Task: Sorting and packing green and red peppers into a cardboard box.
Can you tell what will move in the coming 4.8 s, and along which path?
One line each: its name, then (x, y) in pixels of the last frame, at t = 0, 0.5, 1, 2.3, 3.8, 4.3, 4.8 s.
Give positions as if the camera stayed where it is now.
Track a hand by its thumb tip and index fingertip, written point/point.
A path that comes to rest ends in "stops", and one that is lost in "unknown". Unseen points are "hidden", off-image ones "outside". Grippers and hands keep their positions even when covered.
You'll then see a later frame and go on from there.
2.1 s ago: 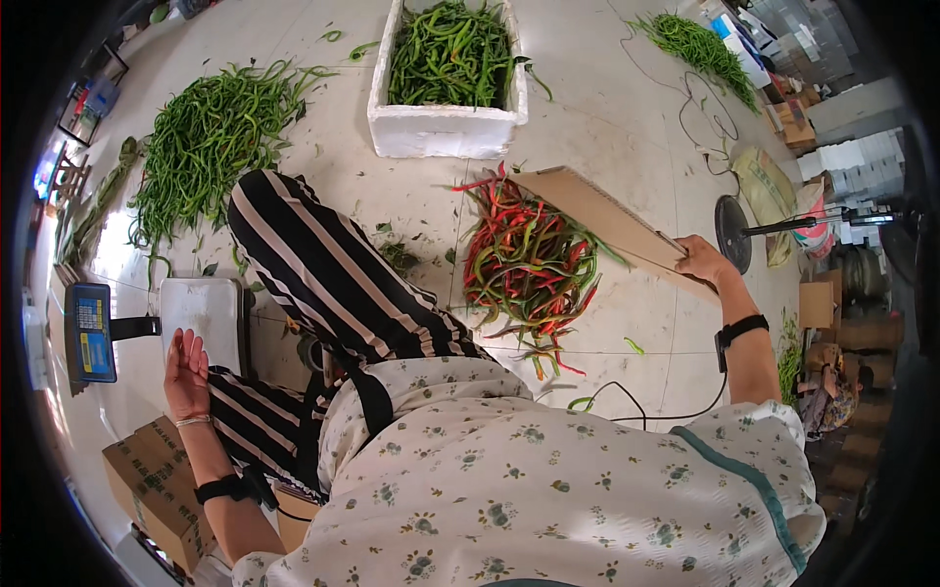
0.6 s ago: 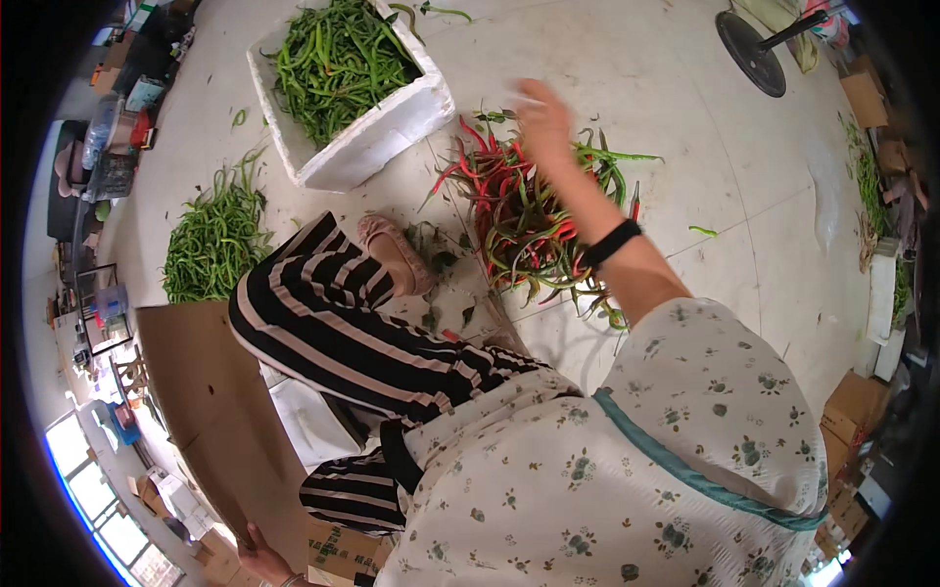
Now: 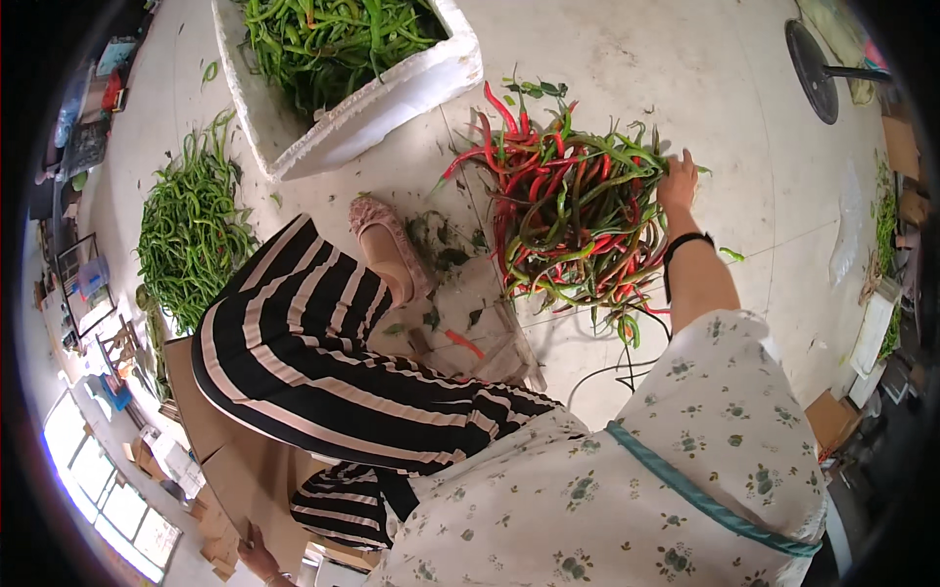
flat cardboard sheet: (235, 462) (246, 460) (256, 458) (229, 380) (223, 367) (228, 379) (225, 388)
bunch of long green peppers: (679, 164) (672, 139) (549, 94) (492, 48) (515, 25) (667, 111) outside
left hand: (254, 531)/(247, 530) (254, 516)/(248, 512) (266, 518)/(259, 513) (232, 496)/(222, 492) (201, 473)/(195, 470) (212, 489)/(209, 486) (197, 495)/(193, 494)
right hand: (668, 173)/(669, 157) (679, 167)/(687, 158) (556, 122)/(571, 115) (484, 61)/(500, 60) (511, 47)/(514, 44) (664, 146)/(649, 122) outside

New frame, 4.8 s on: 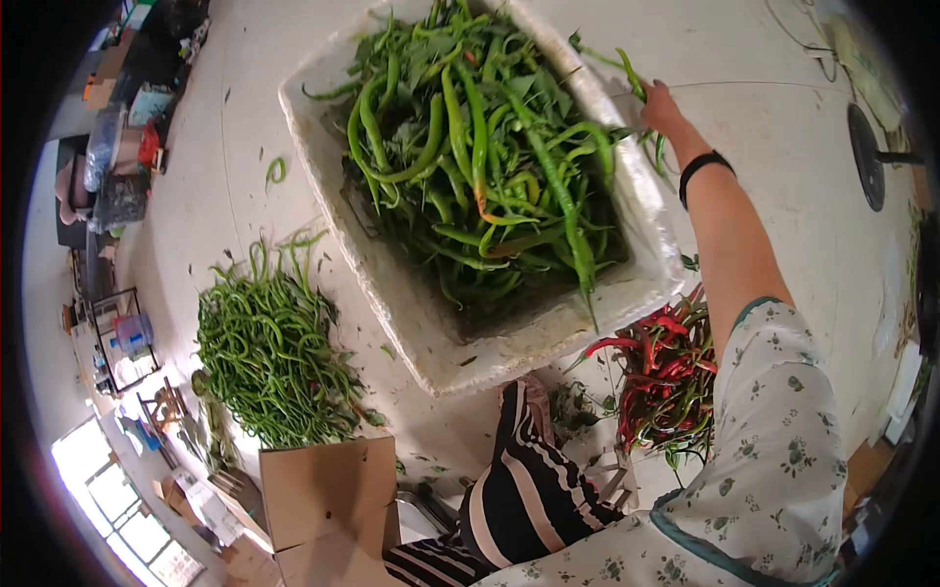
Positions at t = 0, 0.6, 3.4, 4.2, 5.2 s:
flat cardboard sheet: (331, 514) (345, 524) (382, 564) outside outside
bunch of long green peppers: (639, 88) (728, 171) (543, 344) outside (553, 286)
right hand: (644, 106)/(636, 85) (712, 198)/(716, 184) (536, 381)/(536, 355) outside (503, 263)/(533, 282)

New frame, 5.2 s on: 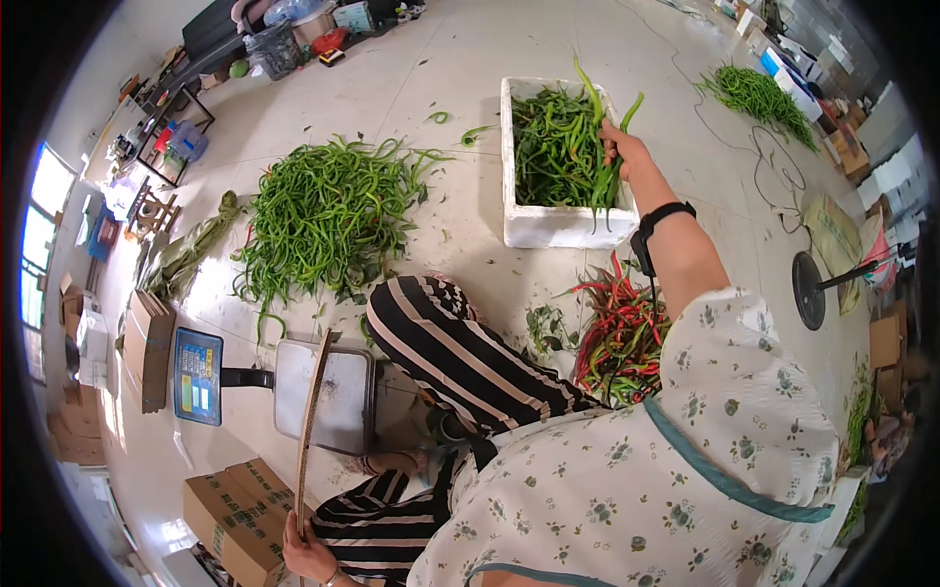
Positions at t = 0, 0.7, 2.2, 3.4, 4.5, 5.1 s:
flat cardboard sheet: (308, 433) hidden (313, 435) (313, 436) (298, 439) (279, 472)
bunch of long green peppers: (609, 144) (603, 252) (520, 211) (523, 238) hidden hidden
right hand: (602, 129)/(605, 141) (584, 265)/(593, 271) (507, 190)/(495, 181) (509, 215)/(507, 229) (523, 337)/(522, 331) (549, 365)/(542, 359)

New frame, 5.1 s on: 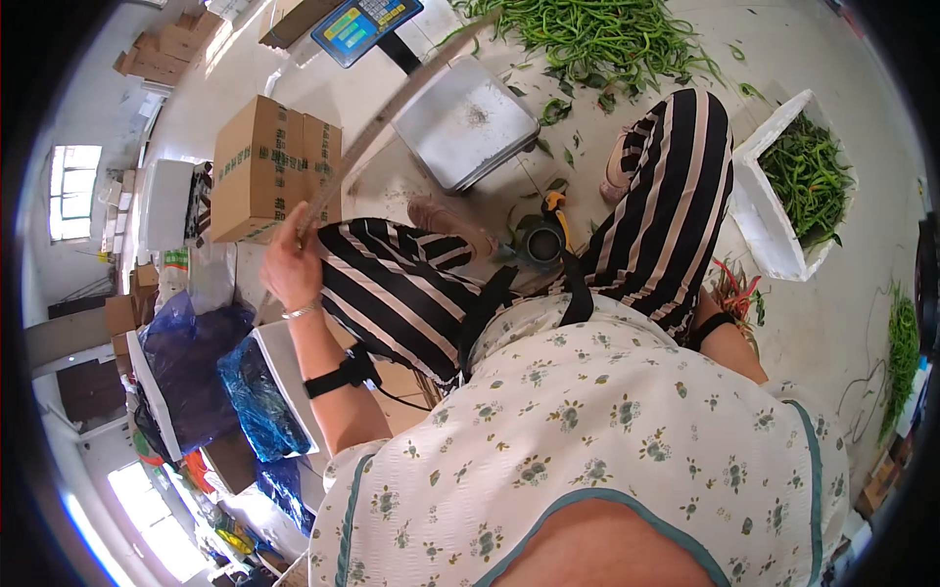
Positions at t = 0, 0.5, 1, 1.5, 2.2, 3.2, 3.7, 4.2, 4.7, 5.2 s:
flat cardboard sheet: (382, 125) (331, 117) (455, 112) (442, 188) (339, 169) (392, 116) (378, 114) (332, 164) (362, 139) (361, 148)
yellow tape dispenser with tape roll: (542, 235) (542, 235) (542, 235) (560, 249) (622, 189) (622, 189) (622, 189) (604, 189) (607, 196) (613, 186)
small green pepper: hidden hidden hidden hidden (545, 241) (730, 222) hidden hidden hidden hidden
left hand: (315, 224)/(303, 207) (302, 184)/(284, 165) (328, 207)/(324, 174) (337, 262)/(341, 238) (310, 267)/(301, 258) (327, 212)/(314, 196) (321, 218)/(308, 206) (309, 267)/(293, 262) (315, 249)/(300, 241) (315, 256)/(303, 246)
right hand: (651, 288)/(649, 279) (656, 309)/(652, 297) (620, 265)/(605, 256) (598, 275)/(579, 272) (580, 253)/(561, 239) (729, 229)/(723, 232) (726, 174)/(722, 170) (598, 219)/(601, 204) (611, 220)/(614, 220) (626, 202)/(626, 202)

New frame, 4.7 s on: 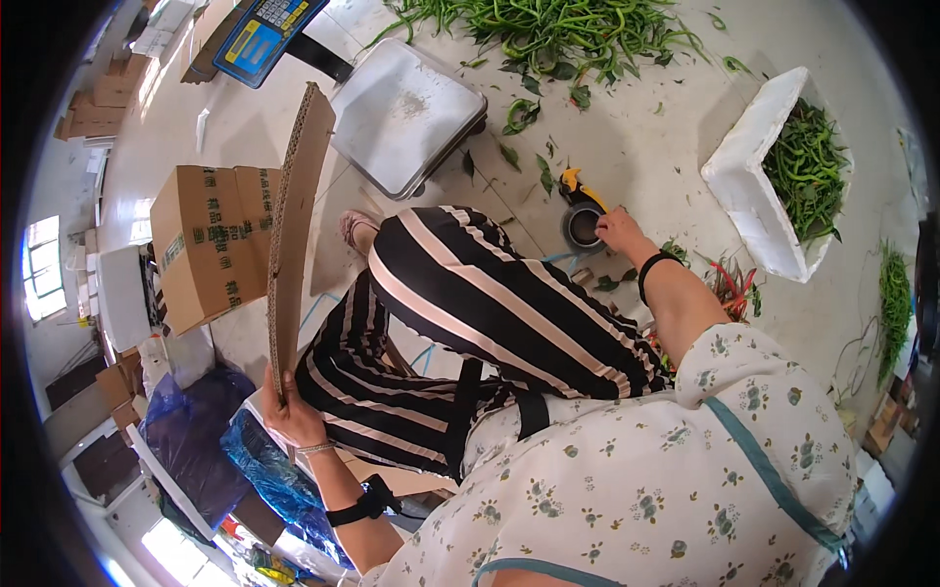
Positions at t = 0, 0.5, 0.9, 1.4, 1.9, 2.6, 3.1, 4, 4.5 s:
flat cardboard sheet: (294, 235) (297, 239) (313, 243) (301, 246) (307, 235) (304, 230) (312, 231) (312, 228) (313, 236)
yellow tape dispenser with tape roll: (585, 217) (591, 197) (659, 122) stops
clump of green leaves and scraps: (520, 116) (520, 116) (520, 116) (540, 169) (583, 175) stops
right hand: (593, 230)/(597, 227) (610, 211)/(611, 209) (577, 127)/(573, 105) (550, 196)/(534, 169) (498, 199)/(472, 184) (569, 98)/(582, 77) (582, 167)/(583, 143) (571, 152)/(564, 129) (550, 110)/(553, 90)

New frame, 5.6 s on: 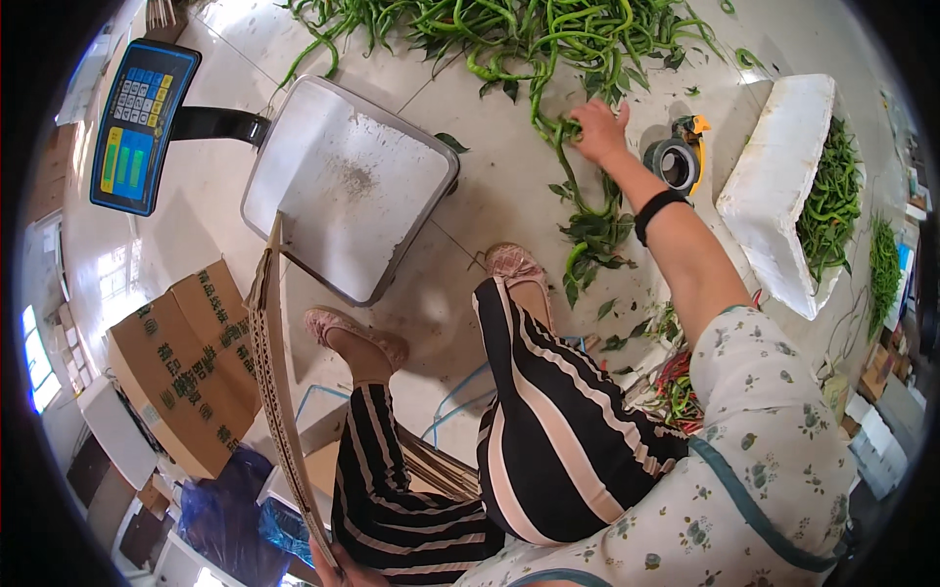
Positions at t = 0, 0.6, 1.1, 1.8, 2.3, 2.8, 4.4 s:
right hand: (576, 142)/(568, 119) (593, 150)/(591, 129) (594, 41)/(598, 19) (551, 127)/(547, 118) (573, 122)/(588, 90) (586, 110)/(595, 97) (593, 149)/(597, 141)

